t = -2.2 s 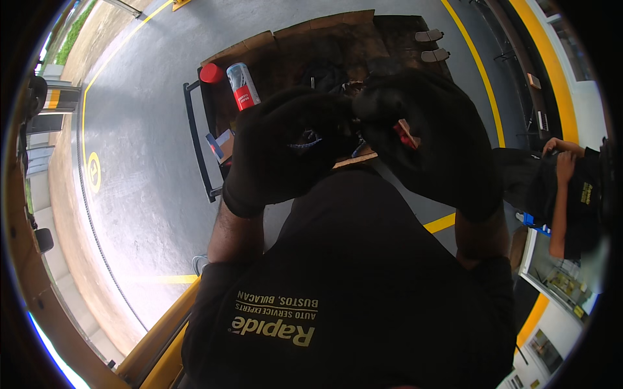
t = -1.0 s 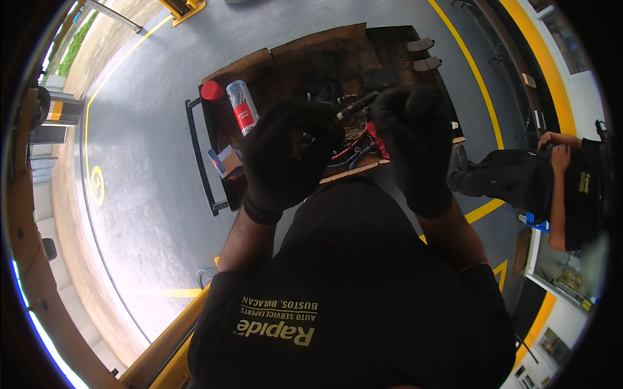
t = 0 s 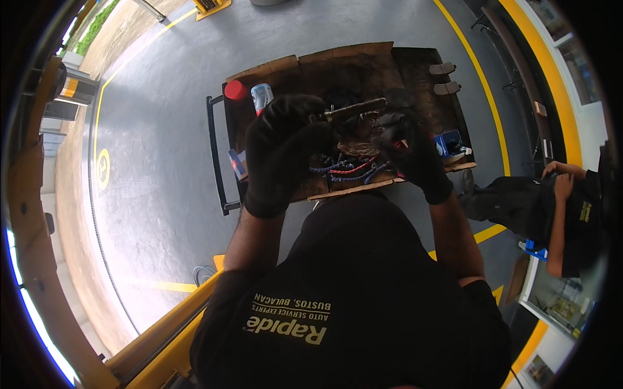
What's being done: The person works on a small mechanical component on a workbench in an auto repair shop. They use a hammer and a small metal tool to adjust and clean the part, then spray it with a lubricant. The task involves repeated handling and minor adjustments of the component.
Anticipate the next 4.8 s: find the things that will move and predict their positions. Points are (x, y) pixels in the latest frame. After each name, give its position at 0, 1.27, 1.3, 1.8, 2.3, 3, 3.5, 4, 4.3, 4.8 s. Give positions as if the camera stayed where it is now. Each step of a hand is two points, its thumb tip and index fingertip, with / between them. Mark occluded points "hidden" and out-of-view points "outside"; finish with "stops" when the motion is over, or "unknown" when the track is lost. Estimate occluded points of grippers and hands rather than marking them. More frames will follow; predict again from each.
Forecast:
metal caliper slide pin: (350, 111) (344, 151) (345, 150) (348, 167) (332, 137) (374, 124) (412, 114) (414, 111) (415, 109) (417, 105)
dark grease-stained reddish rag: (341, 98) (341, 98) (341, 98) (352, 110) (381, 103) (407, 112) (418, 105) (435, 101) (432, 99) (462, 93)
left hand: (320, 126)/(318, 106) (344, 167)/(337, 162) (345, 167)/(337, 162) (340, 176)/(338, 173) (325, 151)/(322, 146) (400, 135)/(395, 130) (403, 129)/(398, 124) (407, 135)/(405, 129) (403, 131)/(403, 124) (404, 128)/(401, 114)
right hand: (381, 144)/(387, 118) (393, 154)/(392, 150) (394, 154)/(392, 150) (350, 116)/(353, 112) (396, 103)/(391, 94) (409, 119)/(396, 103) (399, 105)/(408, 88) (404, 107)/(404, 91) (407, 106)/(400, 89) (408, 92)/(427, 66)

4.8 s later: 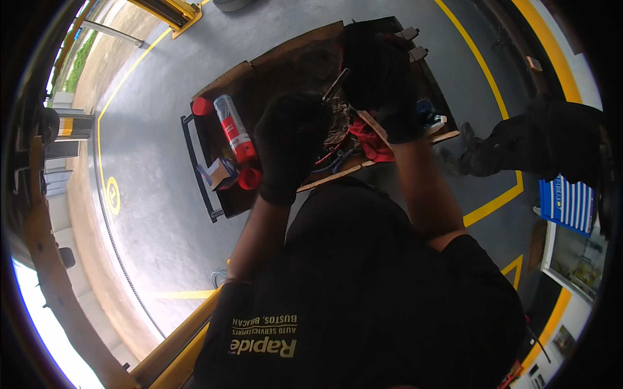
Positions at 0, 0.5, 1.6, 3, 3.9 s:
metal caliper slide pin: (335, 86) hidden hidden (327, 72) hidden
dark grease-stained reddish rag: (368, 56) (337, 62) (323, 48) (318, 45) (313, 64)
right hand: (341, 71)/(350, 38) (326, 80)/(325, 62) (329, 80)/(332, 58) (363, 60)/(342, 38) (324, 91)/(316, 67)

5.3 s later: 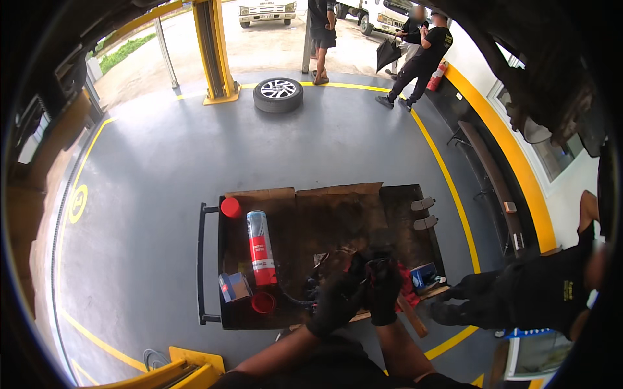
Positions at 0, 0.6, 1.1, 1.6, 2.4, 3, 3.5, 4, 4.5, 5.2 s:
dark grease-stained reddish rag: (373, 265) (368, 267) (372, 263) (384, 264) (355, 279) (342, 298) (355, 296) (340, 306) (319, 309) hidden
left hand: (361, 285)/(358, 284) (357, 284)/(356, 278) (358, 284)/(354, 278) (359, 290)/(354, 285) (350, 285)/(350, 272) (326, 292)/(326, 285) (317, 306)/(317, 301) (342, 296)/(338, 286) (316, 311)/(312, 300) (299, 310)/(302, 306)
right hand: (374, 269)/(371, 263) (372, 266)/(371, 258) (378, 264)/(378, 251) (403, 276)/(396, 253) (347, 276)/(350, 260) (339, 293)/(331, 290) (358, 292)/(357, 299) (342, 295)/(338, 298) (321, 301)/(313, 302) (312, 300)/(310, 297)

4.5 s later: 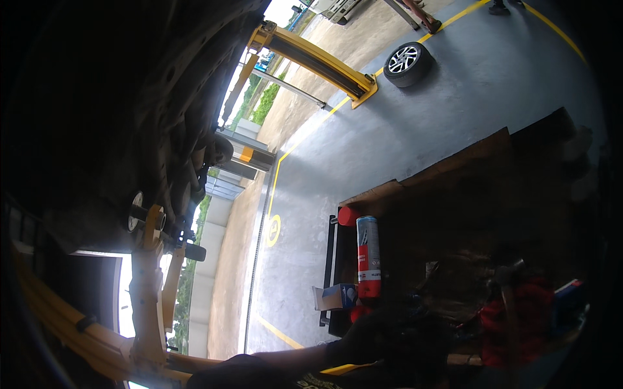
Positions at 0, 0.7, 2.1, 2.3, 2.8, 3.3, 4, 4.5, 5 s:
dark grease-stained reddish rag: (414, 338) hidden (410, 362) (383, 358) (392, 354) (374, 356) (386, 347) (394, 337) (393, 342)
left hand: (394, 344)/(394, 329) (384, 337)/(395, 331) (388, 360)/(370, 358) (395, 363)/(383, 356) (353, 348)/(344, 346) (368, 359)/(364, 351) (365, 359)/(366, 356) (345, 347)/(330, 341) (307, 363)/(287, 360)
right hand: (422, 329)/(410, 329) (413, 325)/(415, 321) (406, 340)/(408, 335) (379, 355)/(382, 344) (392, 345)/(393, 332) (375, 349)/(376, 338) (381, 349)/(387, 338) (398, 302)/(388, 298) (423, 338)/(395, 307)

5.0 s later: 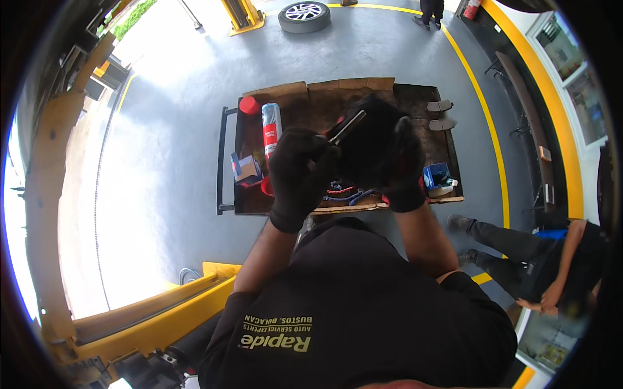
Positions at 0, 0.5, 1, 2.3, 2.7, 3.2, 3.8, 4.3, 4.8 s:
metal caliper slide pin: (348, 127) (375, 139) hidden hidden hidden hidden (366, 160) (337, 158) (321, 172)
dark grease-stained reddish rag: (370, 138) (382, 130) (383, 102) (378, 130) (372, 137) (380, 158) (389, 166) (408, 155) (384, 150)
left hand: (333, 151)/(322, 149) (361, 155)/(350, 146) (374, 164)/(364, 119) (356, 146)/(352, 133) (352, 148)/(352, 133) (358, 173)/(362, 152) (354, 165)/(352, 158) (325, 181)/(317, 170) (310, 188)/(305, 177)
right hand: (392, 126)/(374, 113) (413, 118)/(383, 99) (369, 131)/(381, 86) (379, 139)/(369, 122) (374, 125)/(374, 111) (371, 144)/(372, 132) (383, 158)/(381, 137) (435, 142)/(422, 129) (379, 140)/(381, 131)

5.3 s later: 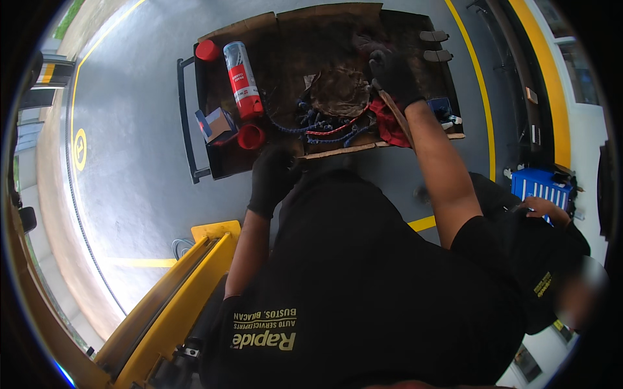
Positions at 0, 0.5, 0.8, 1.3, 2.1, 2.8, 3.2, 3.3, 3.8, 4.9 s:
metal caliper slide pin: (316, 136) (315, 147) (312, 153) (310, 151) (313, 146) (310, 158) (311, 152) (311, 151) (309, 146) (304, 152)
small dark sandpaper piece: (338, 35) hidden hidden hidden (314, 123) (311, 151) (308, 139) (312, 152) (310, 122) (304, 142)
left hand: (294, 162)/(289, 156) (312, 164)/(307, 155) (316, 171)/(309, 166) (317, 167)/(308, 161) (317, 160)/(307, 154) (315, 165)/(310, 161) (314, 162)/(309, 162) (313, 162)/(309, 162) (315, 161)/(308, 160) (312, 160)/(304, 164)
right hand: (369, 62)/(371, 54) (328, 50)/(329, 31) (330, 45)/(334, 26) (316, 64)/(319, 60) (318, 127)/(315, 116) (308, 147)/(306, 133) (308, 143)/(309, 130) (308, 145)/(308, 132) (306, 125)/(309, 112) (302, 146)/(302, 133)

